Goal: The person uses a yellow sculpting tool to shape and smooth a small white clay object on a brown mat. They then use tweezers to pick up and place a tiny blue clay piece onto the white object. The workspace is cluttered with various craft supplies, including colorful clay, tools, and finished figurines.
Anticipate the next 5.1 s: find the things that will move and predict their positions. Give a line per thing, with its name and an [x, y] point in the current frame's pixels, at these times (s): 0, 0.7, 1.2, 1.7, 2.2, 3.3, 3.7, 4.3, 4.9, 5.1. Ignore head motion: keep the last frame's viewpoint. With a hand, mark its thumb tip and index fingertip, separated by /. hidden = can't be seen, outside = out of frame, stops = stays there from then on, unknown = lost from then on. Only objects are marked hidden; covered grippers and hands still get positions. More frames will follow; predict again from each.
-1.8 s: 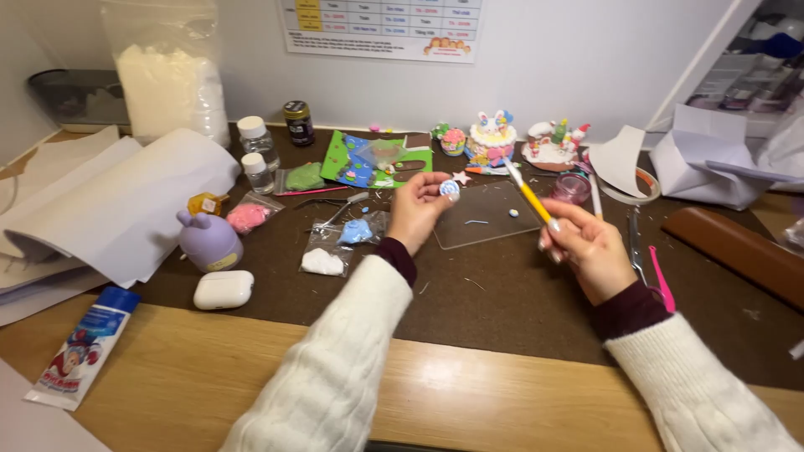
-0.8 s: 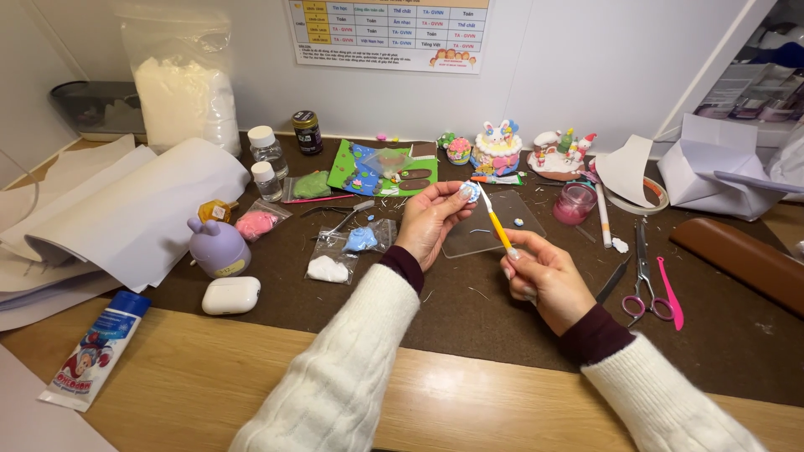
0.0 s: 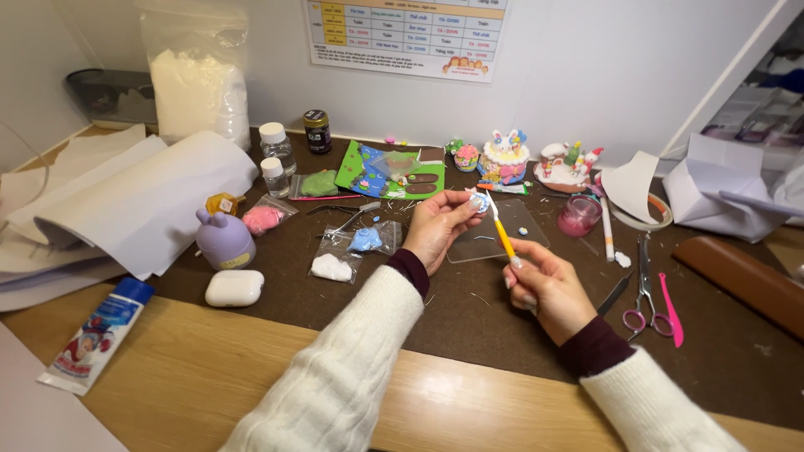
yellow sculpting tool with white tip: [501, 232] [519, 226] [511, 234] [522, 227] [520, 236] [526, 233] [529, 228] [539, 226] [533, 231] [531, 235]
small white clay disc with blue swirl: [479, 202] [475, 204] [479, 208] [479, 207] [482, 212] [486, 215] [487, 213] [462, 218] stops
left hand: [478, 201]/[474, 196] [478, 207]/[475, 192] [484, 211]/[481, 193] [486, 210]/[482, 187] [486, 217]/[480, 187] [494, 219]/[492, 199] [493, 222]/[487, 198] [465, 231]/[465, 211] [487, 256]/[479, 236] [485, 268]/[480, 247]
right hand: [514, 264]/[502, 242] [530, 254]/[520, 232] [529, 258]/[517, 241] [537, 251]/[527, 234] [542, 256]/[529, 242] [546, 251]/[534, 233] [548, 251]/[538, 233] [556, 249]/[546, 232] [551, 252]/[542, 238] [550, 254]/[539, 239]

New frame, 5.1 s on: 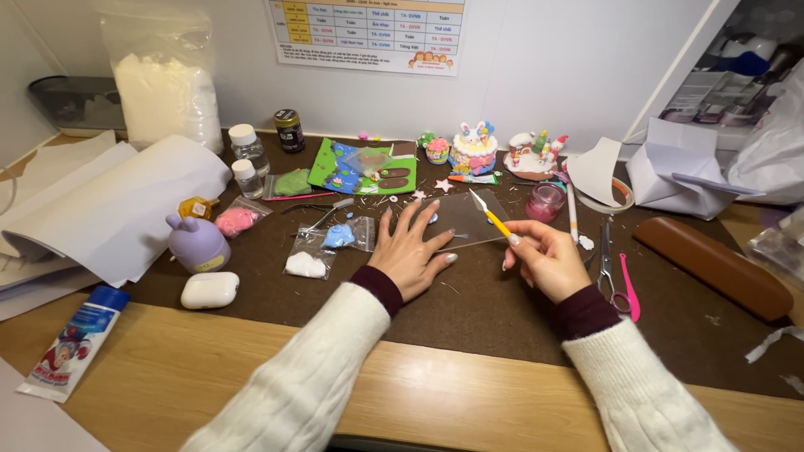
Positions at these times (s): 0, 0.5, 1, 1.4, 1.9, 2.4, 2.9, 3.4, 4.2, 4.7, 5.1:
yellow sculpting tool with white tip: [496, 222] [491, 227] [483, 235] [481, 231] [484, 232] [486, 223] [478, 229] [476, 225] [479, 232] [477, 230] [483, 222]
left hand: [452, 256]/[448, 236] [437, 247]/[423, 208] [433, 242]/[412, 205] stops

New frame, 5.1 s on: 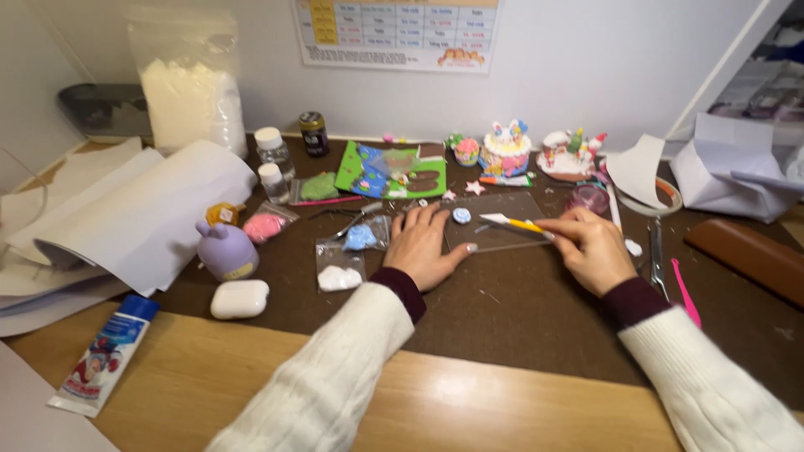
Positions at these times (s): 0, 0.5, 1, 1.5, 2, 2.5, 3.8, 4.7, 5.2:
yellow sculpting tool with white tip: [520, 223] [513, 230] [532, 215] [513, 230] [522, 233] [516, 237] [504, 238] [501, 244] [510, 239]
right hand: [554, 238]/[539, 224] [545, 245]/[531, 233] [564, 234]/[550, 219] [544, 245]/[529, 233] [553, 249]/[541, 237] [545, 253]/[531, 240] [542, 252]/[520, 240] [537, 257]/[518, 246] [546, 253]/[527, 243]

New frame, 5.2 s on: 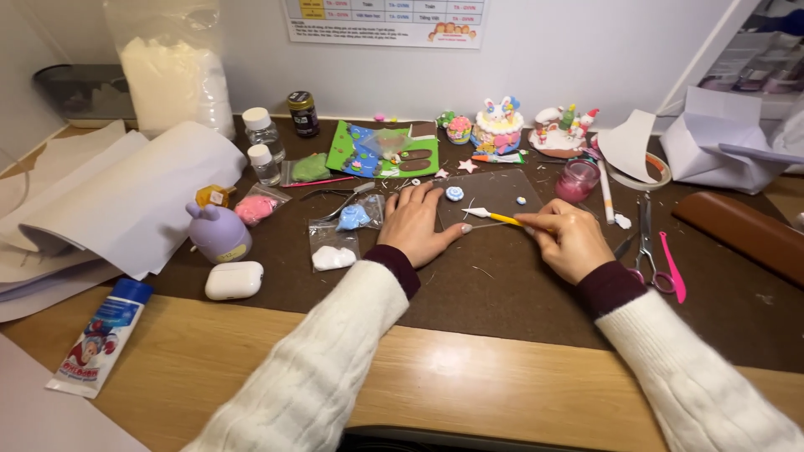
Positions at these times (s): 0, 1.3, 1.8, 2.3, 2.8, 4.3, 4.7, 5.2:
yellow sculpting tool with white tip: [501, 217] [514, 212] [525, 215] [527, 210] [546, 188] [511, 194] [518, 200] [522, 205]
small white clay disc with blue swirl: [454, 193] [454, 193] [454, 193] [454, 193] [455, 190] [491, 169] [496, 169] [501, 170]
left hand: [466, 227]/[440, 192] [466, 227]/[439, 191] [466, 226]/[439, 191] [466, 209]/[445, 177] [458, 197]/[462, 180] [490, 161]/[500, 159] [491, 158]/[502, 157] [498, 159]/[510, 160]
right hand: [536, 230]/[517, 220] [549, 227]/[531, 215] [556, 224]/[546, 218] [559, 220]/[552, 217] [571, 211]/[564, 199] [520, 211]/[508, 215] [529, 202]/[516, 229] [532, 193]/[523, 236]

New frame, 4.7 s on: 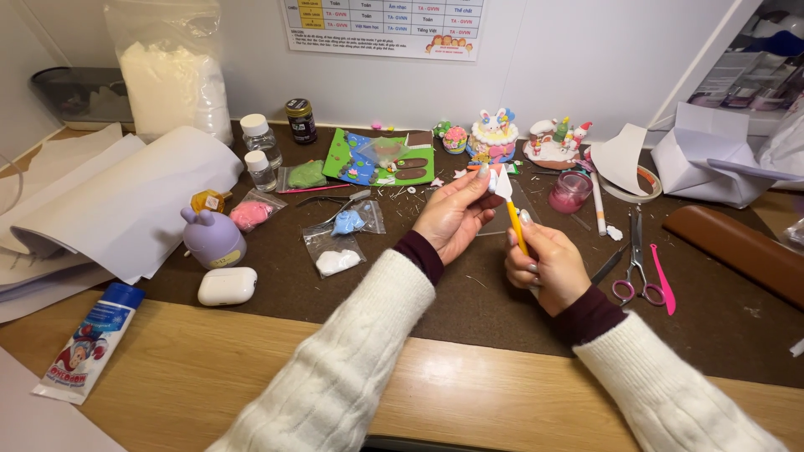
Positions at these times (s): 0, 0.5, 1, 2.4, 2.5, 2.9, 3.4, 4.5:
right hand: [523, 215]/[510, 241] [527, 206]/[517, 249] [530, 205]/[524, 252] [527, 207]/[521, 252] stops

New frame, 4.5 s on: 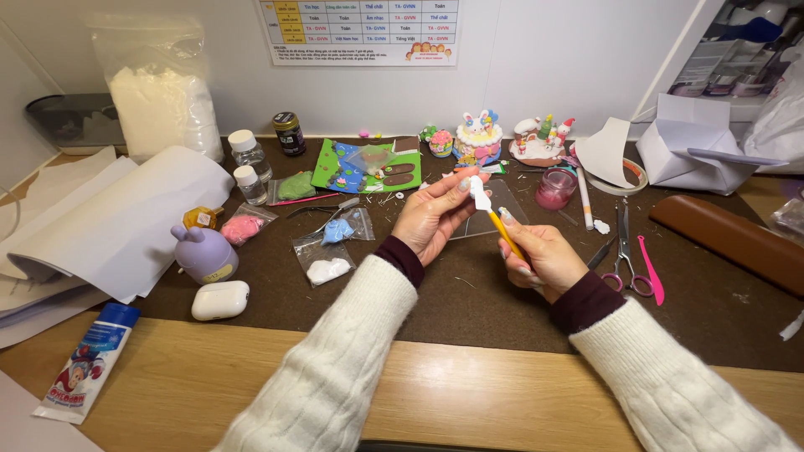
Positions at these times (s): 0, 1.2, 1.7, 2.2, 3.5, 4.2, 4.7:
yellow sculpting tool with white tip: [498, 223] [499, 224] [510, 215] [500, 203] [501, 206] [501, 211] [503, 214]
left hand: [469, 182]/[474, 167] [473, 189]/[475, 169] [454, 176]/[466, 162] [459, 181]/[470, 166] [461, 179]/[471, 166] [481, 206]/[471, 165] [478, 206]/[476, 174]
right hand: [506, 213]/[502, 253] [502, 213]/[502, 254] [516, 205]/[509, 245] [505, 218]/[497, 209] [503, 219]/[501, 200] [507, 224]/[504, 205] [508, 225]/[504, 208]

